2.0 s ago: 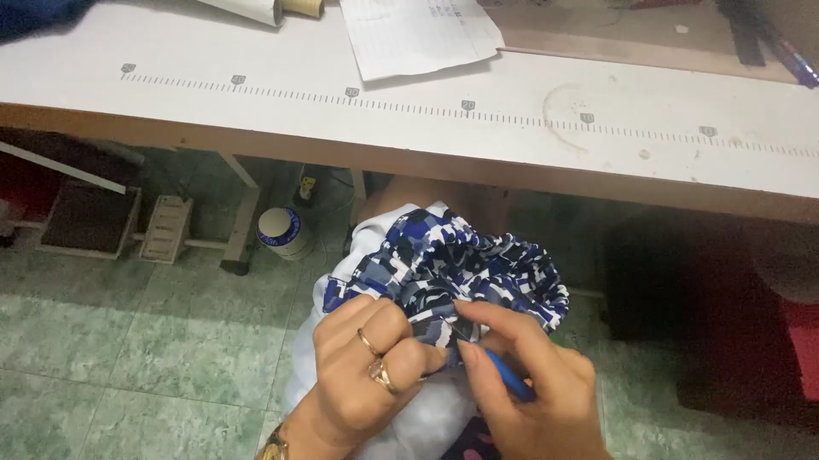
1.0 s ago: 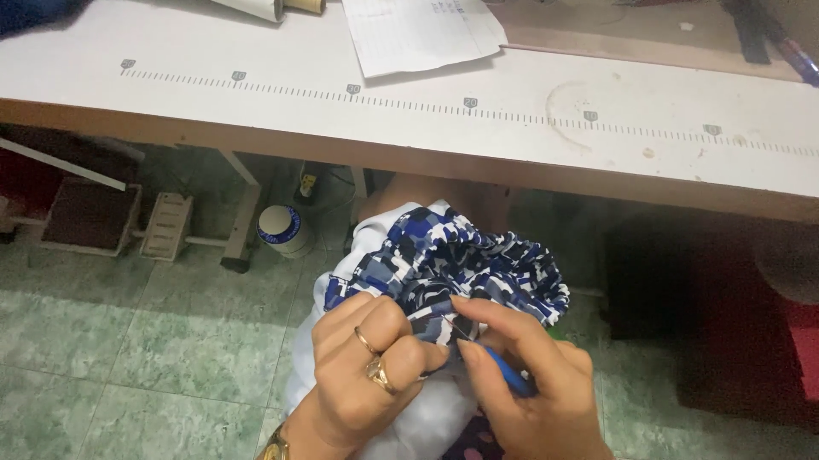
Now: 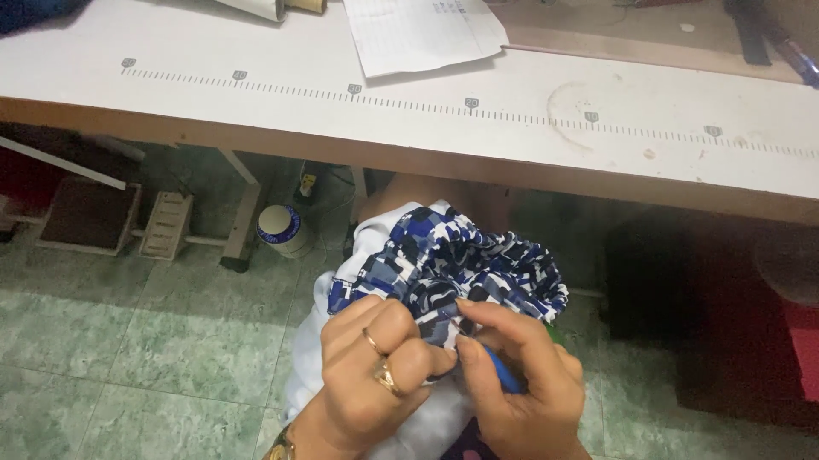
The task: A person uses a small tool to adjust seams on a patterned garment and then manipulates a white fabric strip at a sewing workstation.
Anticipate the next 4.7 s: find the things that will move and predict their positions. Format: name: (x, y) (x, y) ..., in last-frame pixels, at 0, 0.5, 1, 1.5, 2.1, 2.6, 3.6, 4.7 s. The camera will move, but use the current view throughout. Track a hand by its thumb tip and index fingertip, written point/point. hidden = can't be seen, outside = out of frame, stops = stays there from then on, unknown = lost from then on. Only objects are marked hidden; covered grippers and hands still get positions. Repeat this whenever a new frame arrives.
blue camouflage and white garment: (435, 279) (434, 278) (436, 277) (437, 281) (436, 293) (446, 299) (450, 280) (449, 279)
blue-handled seam ripper: (502, 368) (497, 364) (514, 369) (532, 375) (543, 395) (570, 330) (563, 372) (540, 369)
left hand: (424, 338)/(439, 359) (421, 328)/(434, 360) (439, 347)/(455, 372) (455, 344)/(425, 352) (392, 305)/(407, 289) (449, 325)/(435, 332) (452, 288)/(466, 308) (451, 288)/(455, 321)
right hand: (463, 337)/(466, 310) (461, 340)/(464, 304) (500, 304)/(471, 313) (485, 342)/(466, 301) (493, 375)/(469, 367) (498, 338)/(509, 291) (516, 331)/(481, 327) (492, 342)/(479, 325)

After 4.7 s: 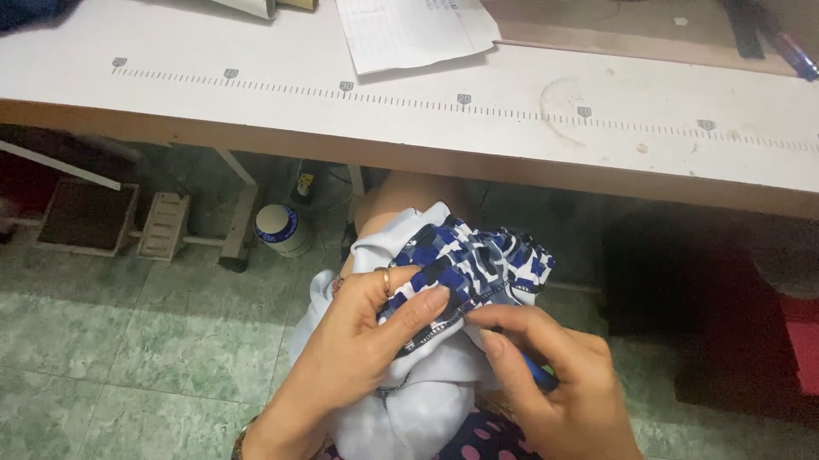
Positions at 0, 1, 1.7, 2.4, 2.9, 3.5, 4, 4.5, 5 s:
blue-handled seam ripper: (534, 368) (528, 361) (529, 364) (522, 355) (522, 350) (524, 349) (528, 351) (527, 352) (521, 346)

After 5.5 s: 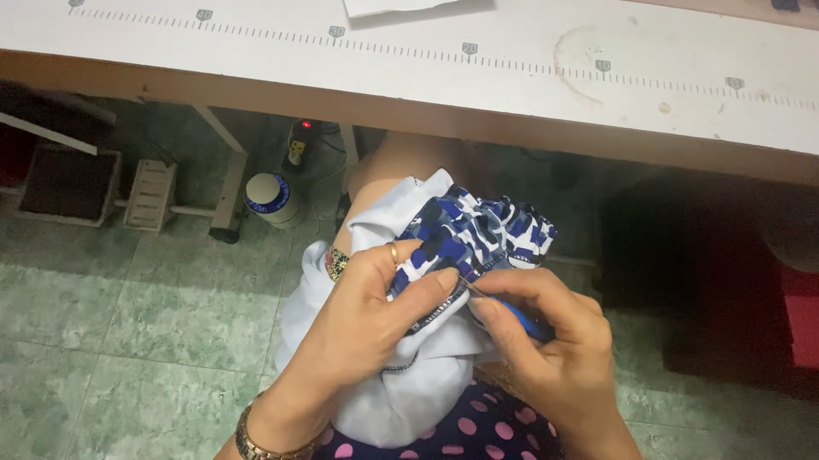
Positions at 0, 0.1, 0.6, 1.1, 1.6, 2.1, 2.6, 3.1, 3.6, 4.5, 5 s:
blue camouflage and white garment: (435, 258) (435, 258) (445, 274) (448, 271) (449, 272) (450, 272) (439, 254) (440, 261) stops
blue-handled seam ripper: (522, 318) (522, 318) (526, 328) (530, 339) (529, 340) (521, 334) (519, 329) (524, 331) (528, 333) stops
left hand: (457, 269)/(441, 304) (456, 268)/(436, 303) (470, 290)/(476, 296) (441, 256)/(416, 293) (440, 258)/(413, 294) (442, 257)/(423, 293) (447, 261)/(443, 288) (454, 271)/(461, 290) (461, 279)/(476, 270) (452, 269)/(448, 285) (453, 271)/(445, 289)
right hand: (479, 306)/(479, 289) (478, 304)/(480, 291) (522, 270)/(501, 261) (484, 313)/(470, 293) (481, 316)/(469, 298) (477, 317)/(466, 298) (475, 316)/(466, 296) (482, 310)/(486, 286) (526, 278)/(507, 276) (487, 310)/(470, 291) (485, 307)/(471, 292)

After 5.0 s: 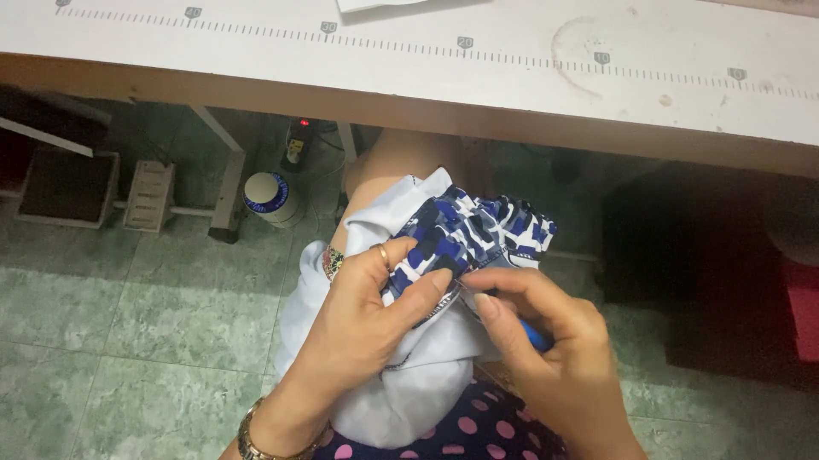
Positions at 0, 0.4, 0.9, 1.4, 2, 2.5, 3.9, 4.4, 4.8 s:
blue camouflage and white garment: (435, 259) (434, 260) (432, 261) (435, 262) (437, 265) (438, 265) (443, 267) (456, 285) (453, 277)
blue-handled seam ripper: (531, 333) (525, 330) (549, 333) (538, 336) (542, 335) (504, 295) (553, 294) (540, 324) (529, 348)
left hand: (448, 270)/(441, 288) (448, 270)/(433, 298) (446, 272)/(439, 292) (449, 274)/(428, 296) (454, 279)/(453, 289) (453, 280)/(458, 285) (446, 283)/(455, 237) (448, 264)/(446, 271) (438, 255)/(438, 268)
right hand: (481, 306)/(468, 290) (478, 310)/(469, 290) (500, 295)/(490, 288) (486, 309)/(471, 301) (492, 303)/(483, 299) (472, 295)/(483, 289) (503, 286)/(512, 293) (525, 279)/(494, 279) (480, 311)/(469, 276)

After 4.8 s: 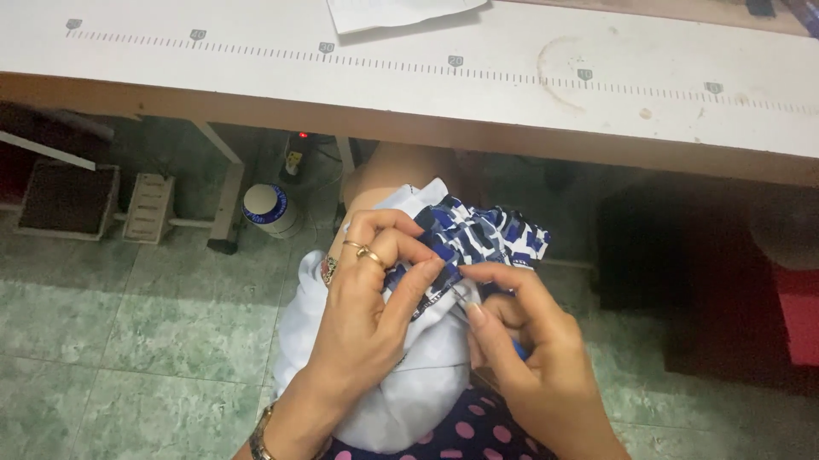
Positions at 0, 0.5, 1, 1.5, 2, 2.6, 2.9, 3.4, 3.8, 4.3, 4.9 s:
blue camouflage and white garment: (445, 281) (443, 254) (439, 246) (439, 282) (438, 250) (351, 307) (438, 282) (451, 274) (449, 266) (450, 271) (454, 276)
blue-handled seam ripper: (518, 349) hidden hidden hidden (499, 296) (775, 219) (644, 295) (509, 298) (509, 309) (512, 310) (525, 342)
left hand: (431, 261)/(431, 272) (440, 277)/(442, 282) (441, 285)/(443, 289) (417, 268)/(415, 265) (440, 279)/(450, 273) (314, 283)/(327, 269) (412, 261)/(413, 243) (445, 288)/(436, 262) (455, 303)/(446, 291) (448, 293)/(436, 299) (441, 293)/(435, 295)
right hand: (472, 314)/(461, 280) (471, 298)/(456, 268) (461, 284)/(440, 273) (500, 242)/(471, 262) (448, 293)/(454, 303) (751, 200)/(765, 179) (603, 270)/(575, 287) (473, 293)/(479, 329) (467, 301)/(466, 311) (468, 306)/(476, 318) (476, 315)/(466, 321)

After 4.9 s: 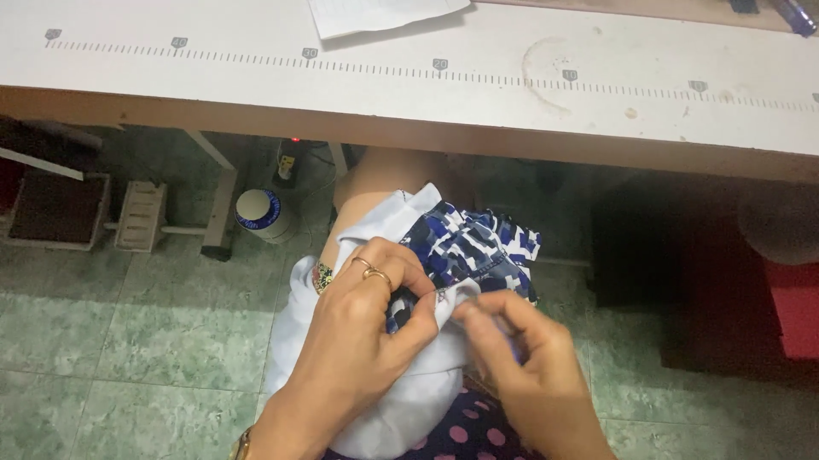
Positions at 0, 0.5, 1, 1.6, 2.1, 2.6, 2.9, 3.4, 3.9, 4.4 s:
blue-handled seam ripper: (514, 345) (449, 326) (452, 324) (451, 312) (466, 317) (482, 322) (492, 325) (499, 322) (506, 320) (462, 325)
left hand: (428, 299)/(422, 301) (429, 305)/(429, 308) (429, 307)/(429, 310) (433, 307)/(435, 308) (431, 304)/(433, 307) (443, 327)/(447, 322) (426, 303)/(431, 304) (450, 310)/(425, 312) (433, 308)/(400, 334) (439, 293)/(435, 318)
right hand: (466, 319)/(456, 325) (456, 335)/(444, 315) (461, 333)/(443, 317) (460, 328)/(449, 311) (464, 331)/(454, 316) (477, 314)/(468, 333) (450, 317)/(456, 320) (460, 315)/(465, 323) (470, 313)/(480, 330) (474, 337)/(457, 312)

